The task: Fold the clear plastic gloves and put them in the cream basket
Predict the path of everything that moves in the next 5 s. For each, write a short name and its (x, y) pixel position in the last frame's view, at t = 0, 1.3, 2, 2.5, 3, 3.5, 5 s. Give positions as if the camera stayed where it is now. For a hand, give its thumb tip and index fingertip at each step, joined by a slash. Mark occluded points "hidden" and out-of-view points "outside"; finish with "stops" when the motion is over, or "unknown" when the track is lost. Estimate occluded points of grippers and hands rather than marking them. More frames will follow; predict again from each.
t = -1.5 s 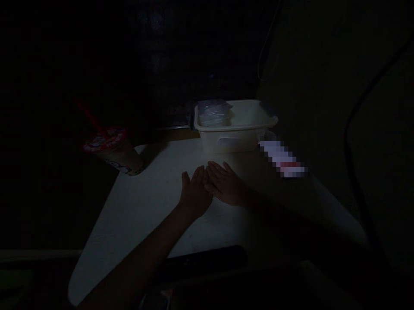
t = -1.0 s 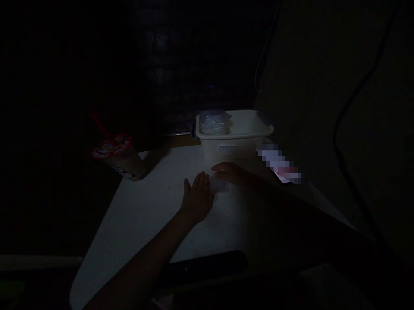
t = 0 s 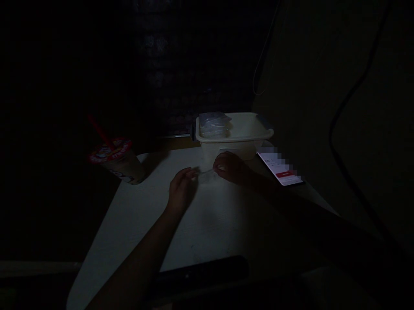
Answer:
clear plastic glove: (206, 176) hidden hidden (214, 183) (209, 180) (217, 187) hidden
left hand: (192, 175)/(193, 171) (214, 197)/(213, 181) (217, 197)/(213, 180) (214, 195)/(212, 181) (197, 181)/(197, 172) (210, 189)/(210, 173) (212, 195)/(212, 180)
right hand: (216, 171)/(213, 172) (210, 195)/(208, 180) (212, 191)/(210, 178) (222, 190)/(212, 187) (219, 180)/(216, 179) (217, 180)/(213, 171) (210, 194)/(209, 181)

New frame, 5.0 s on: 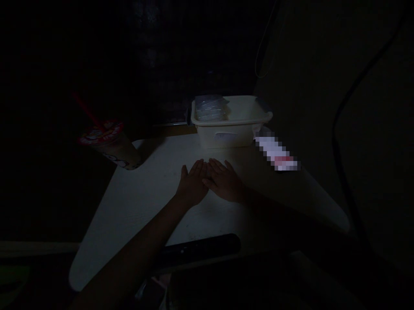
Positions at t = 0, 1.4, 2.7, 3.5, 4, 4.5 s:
left hand: (207, 179)/(208, 165) (198, 165)/(197, 154) (210, 179)/(208, 162) (202, 176)/(205, 177) (203, 176)/(206, 171) (198, 168)/(198, 170)
right hand: (205, 179)/(205, 166) (218, 176)/(212, 166) (203, 176)/(205, 162) (216, 179)/(206, 169) (212, 172)/(210, 173) (217, 165)/(220, 173)

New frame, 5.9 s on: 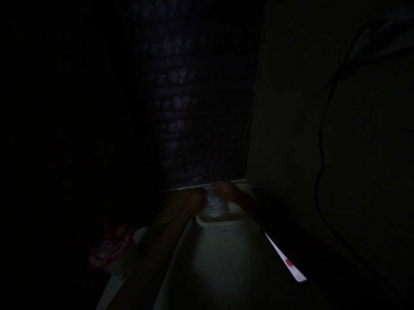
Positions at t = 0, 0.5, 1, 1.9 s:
clear plastic glove: (213, 193) (216, 196) (214, 199) (207, 220)
cream plastic basket: (226, 213) (226, 213) (229, 212) (228, 236)
left hand: (205, 199)/(210, 196) (205, 200)/(210, 197) (198, 206)/(199, 201) (187, 237)/(186, 230)
right hand: (214, 193)/(211, 188) (224, 190)/(221, 188) unknown

